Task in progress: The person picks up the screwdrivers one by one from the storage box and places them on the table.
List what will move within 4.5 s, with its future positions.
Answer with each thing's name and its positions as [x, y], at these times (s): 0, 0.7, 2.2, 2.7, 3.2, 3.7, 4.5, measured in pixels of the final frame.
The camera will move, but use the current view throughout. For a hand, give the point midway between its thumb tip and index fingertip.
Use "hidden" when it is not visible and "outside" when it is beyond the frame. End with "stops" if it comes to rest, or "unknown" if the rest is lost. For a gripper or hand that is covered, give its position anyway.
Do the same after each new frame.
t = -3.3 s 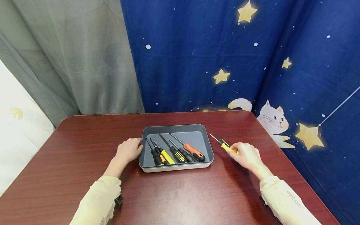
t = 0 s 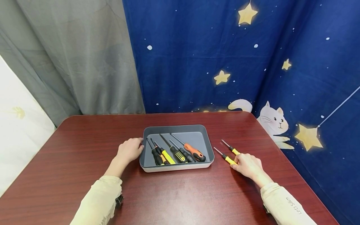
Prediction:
right hand: [231, 166] [227, 151] [214, 140] [205, 140] [198, 142] [191, 145] [189, 148]

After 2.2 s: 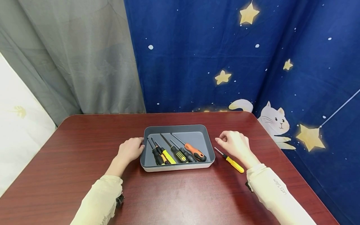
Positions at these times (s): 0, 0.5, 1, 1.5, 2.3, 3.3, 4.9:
right hand: [215, 140] [206, 140] [199, 142] [192, 144] [190, 148] [190, 151] [190, 153]

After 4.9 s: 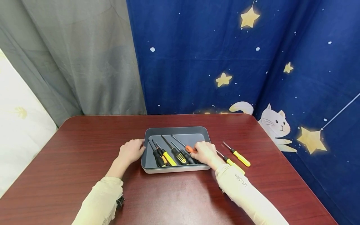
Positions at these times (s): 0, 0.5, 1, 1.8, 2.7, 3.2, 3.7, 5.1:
orange and black screwdriver: [190, 149] [190, 148] [191, 145] [195, 142] [200, 142] [203, 142] [207, 143] [213, 144]
right hand: [191, 155] [192, 154] [194, 151] [197, 148] [202, 148] [206, 149] [210, 149] [215, 149]

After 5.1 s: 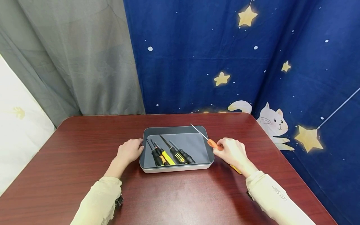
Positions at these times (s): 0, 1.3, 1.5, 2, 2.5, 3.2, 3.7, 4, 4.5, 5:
orange and black screwdriver: [211, 143] [215, 146] [216, 147] [217, 148] [219, 150] [222, 153] [223, 155] [225, 157] [228, 162] [232, 166]
right hand: [213, 148] [218, 152] [219, 153] [221, 155] [222, 157] [226, 159] [227, 161] [228, 164] [232, 169] [235, 174]

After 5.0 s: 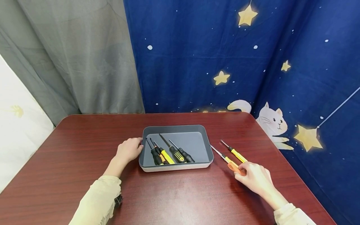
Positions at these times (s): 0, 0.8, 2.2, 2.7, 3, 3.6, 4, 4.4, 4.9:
orange and black screwdriver: [231, 165] [235, 173] [235, 178] [232, 176] stops
right hand: [235, 173] [239, 181] [238, 185] [236, 178] [233, 161] [221, 145] [216, 144] [211, 143] [206, 142]

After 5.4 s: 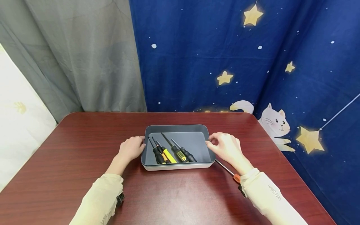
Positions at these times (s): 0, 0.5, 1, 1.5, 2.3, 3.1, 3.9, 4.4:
right hand: [204, 142] [200, 142] [197, 143] [193, 143] [188, 147] [185, 149] [182, 152] [183, 153]

